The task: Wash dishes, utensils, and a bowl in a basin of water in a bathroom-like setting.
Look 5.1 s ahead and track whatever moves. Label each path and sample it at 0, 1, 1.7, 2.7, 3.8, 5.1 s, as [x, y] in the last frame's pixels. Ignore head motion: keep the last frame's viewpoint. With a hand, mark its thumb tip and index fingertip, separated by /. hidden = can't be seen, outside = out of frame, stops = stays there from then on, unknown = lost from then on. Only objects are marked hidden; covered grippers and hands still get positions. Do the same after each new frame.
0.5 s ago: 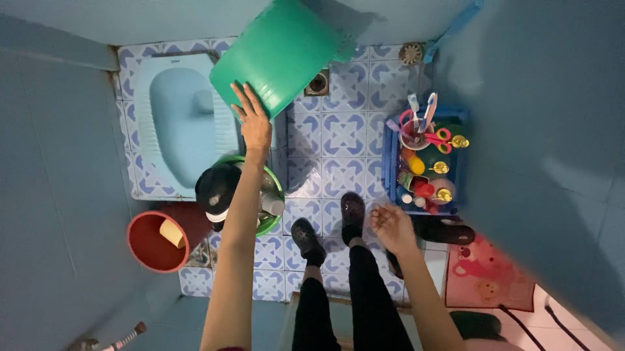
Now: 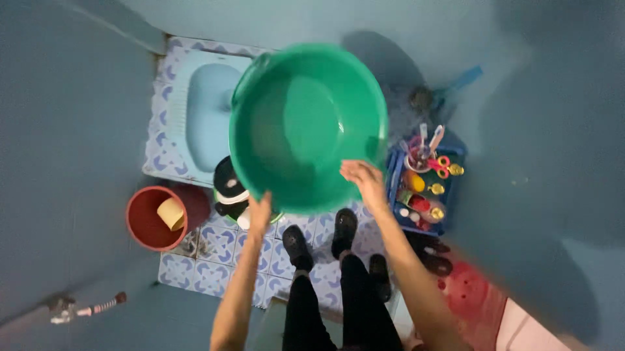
large green plastic basin: [309, 129] [172, 324] [167, 327] [164, 311] outside [264, 180]
white tap handle: [63, 316] [63, 316] [63, 316] [57, 245] outside outside
left hand: [270, 191]/[260, 180] outside outside/[199, 347] outside outside [231, 299]/[212, 272]
right hand: [355, 167]/[348, 164] outside [51, 330]/[50, 315] [74, 237]/[100, 244] [76, 342]/[88, 317] [282, 222]/[287, 209]

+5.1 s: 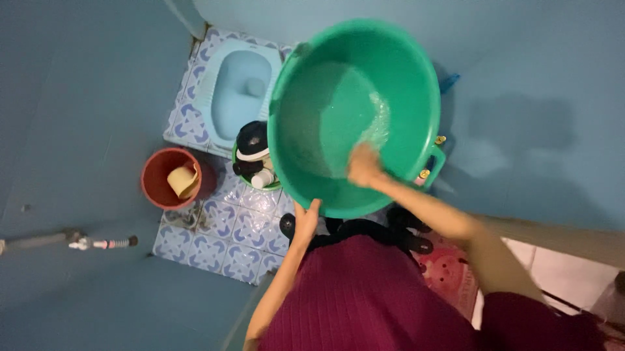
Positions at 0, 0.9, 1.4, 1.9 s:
large green plastic basin: [353, 119] [360, 103] [362, 94] [381, 114]
left hand: [320, 204]/[305, 185] [318, 178]/[303, 160] [307, 168]/[300, 149] [319, 147]/[318, 129]
right hand: [356, 156]/[358, 149] [372, 142]/[383, 122] [439, 110]/[458, 79] [444, 152]/[447, 150]

